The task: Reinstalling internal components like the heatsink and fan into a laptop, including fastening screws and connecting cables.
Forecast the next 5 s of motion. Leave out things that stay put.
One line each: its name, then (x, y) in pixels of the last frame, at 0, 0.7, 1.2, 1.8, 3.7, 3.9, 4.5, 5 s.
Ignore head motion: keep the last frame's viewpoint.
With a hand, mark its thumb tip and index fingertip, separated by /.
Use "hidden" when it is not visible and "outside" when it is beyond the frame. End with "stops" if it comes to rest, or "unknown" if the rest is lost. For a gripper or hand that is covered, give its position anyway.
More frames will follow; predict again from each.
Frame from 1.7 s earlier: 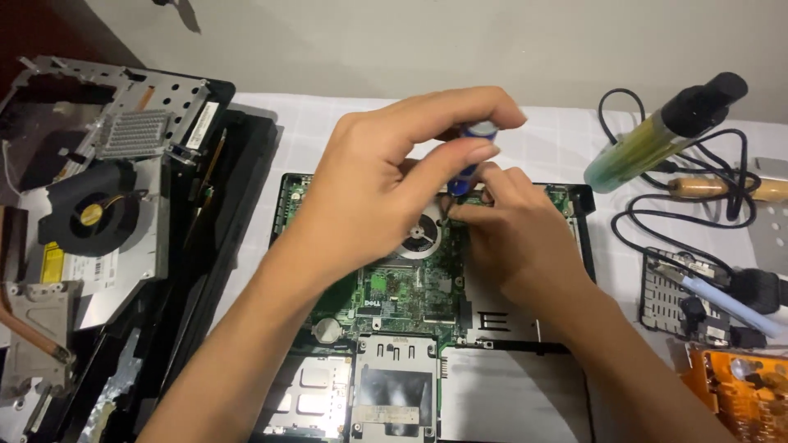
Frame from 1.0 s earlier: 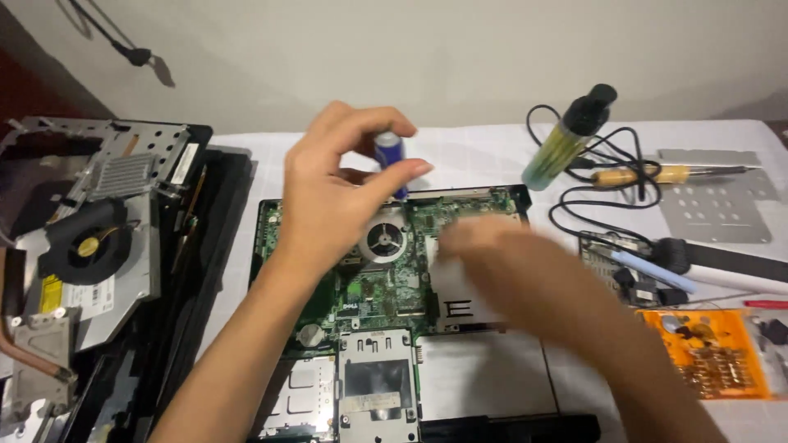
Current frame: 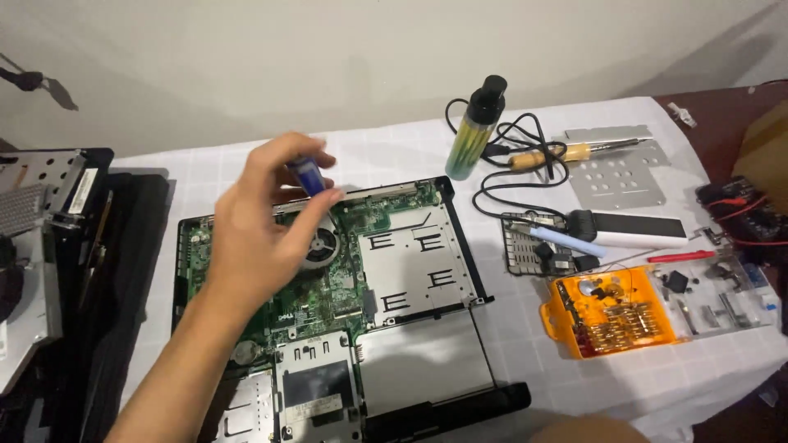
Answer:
blue-handled screwdriver: (313, 185) (295, 169) (311, 174) (333, 188) (481, 181) (487, 197) (528, 213) (544, 196)
left hand: (336, 194)/(315, 148) (319, 189)/(296, 175) (330, 208)/(323, 199) (333, 228)/(343, 212) unknown
right hand: outside (289, 174)/(266, 133) (286, 185)/(282, 149) (304, 195)/(323, 155) (501, 149)/(508, 123) (500, 158)/(506, 133) (546, 129)/(509, 156) (598, 134)/(544, 177)

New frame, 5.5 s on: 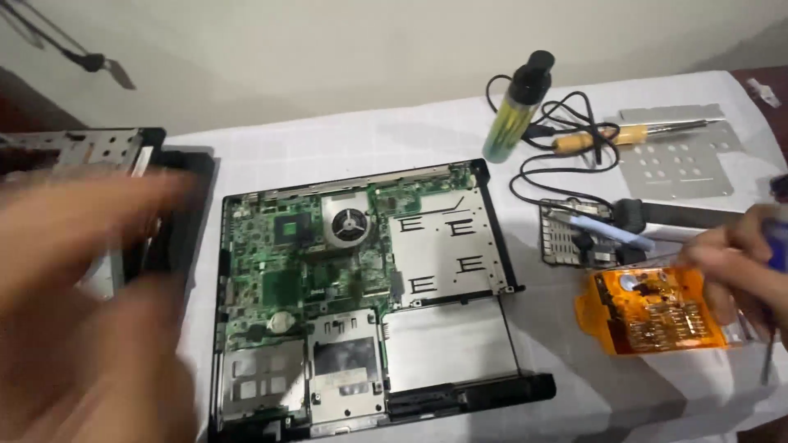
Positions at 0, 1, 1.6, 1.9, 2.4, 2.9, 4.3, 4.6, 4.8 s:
blue-handled screwdriver: (777, 256) (735, 285) (757, 289) (650, 301) (634, 307) (654, 294) hidden hidden (450, 207)
black cooling fan with yellow label: (41, 247) (41, 247) (41, 247) (41, 247) (41, 247) (41, 247) (41, 247) (41, 247) (64, 243)
left hand: (221, 234)/(222, 200) (340, 231)/(345, 225) (333, 235)/(339, 226) (336, 232)/(343, 225) (304, 210)/(315, 204) (288, 202)/(295, 199) (156, 288)/(133, 251) (107, 242)/(5, 225) (101, 246)/(34, 215)
right hand: (693, 244)/(712, 260) (687, 280)/(682, 285) (708, 279)/(729, 296) (643, 305)/(640, 282) (639, 319)/(638, 298) (623, 292)/(635, 290) unknown

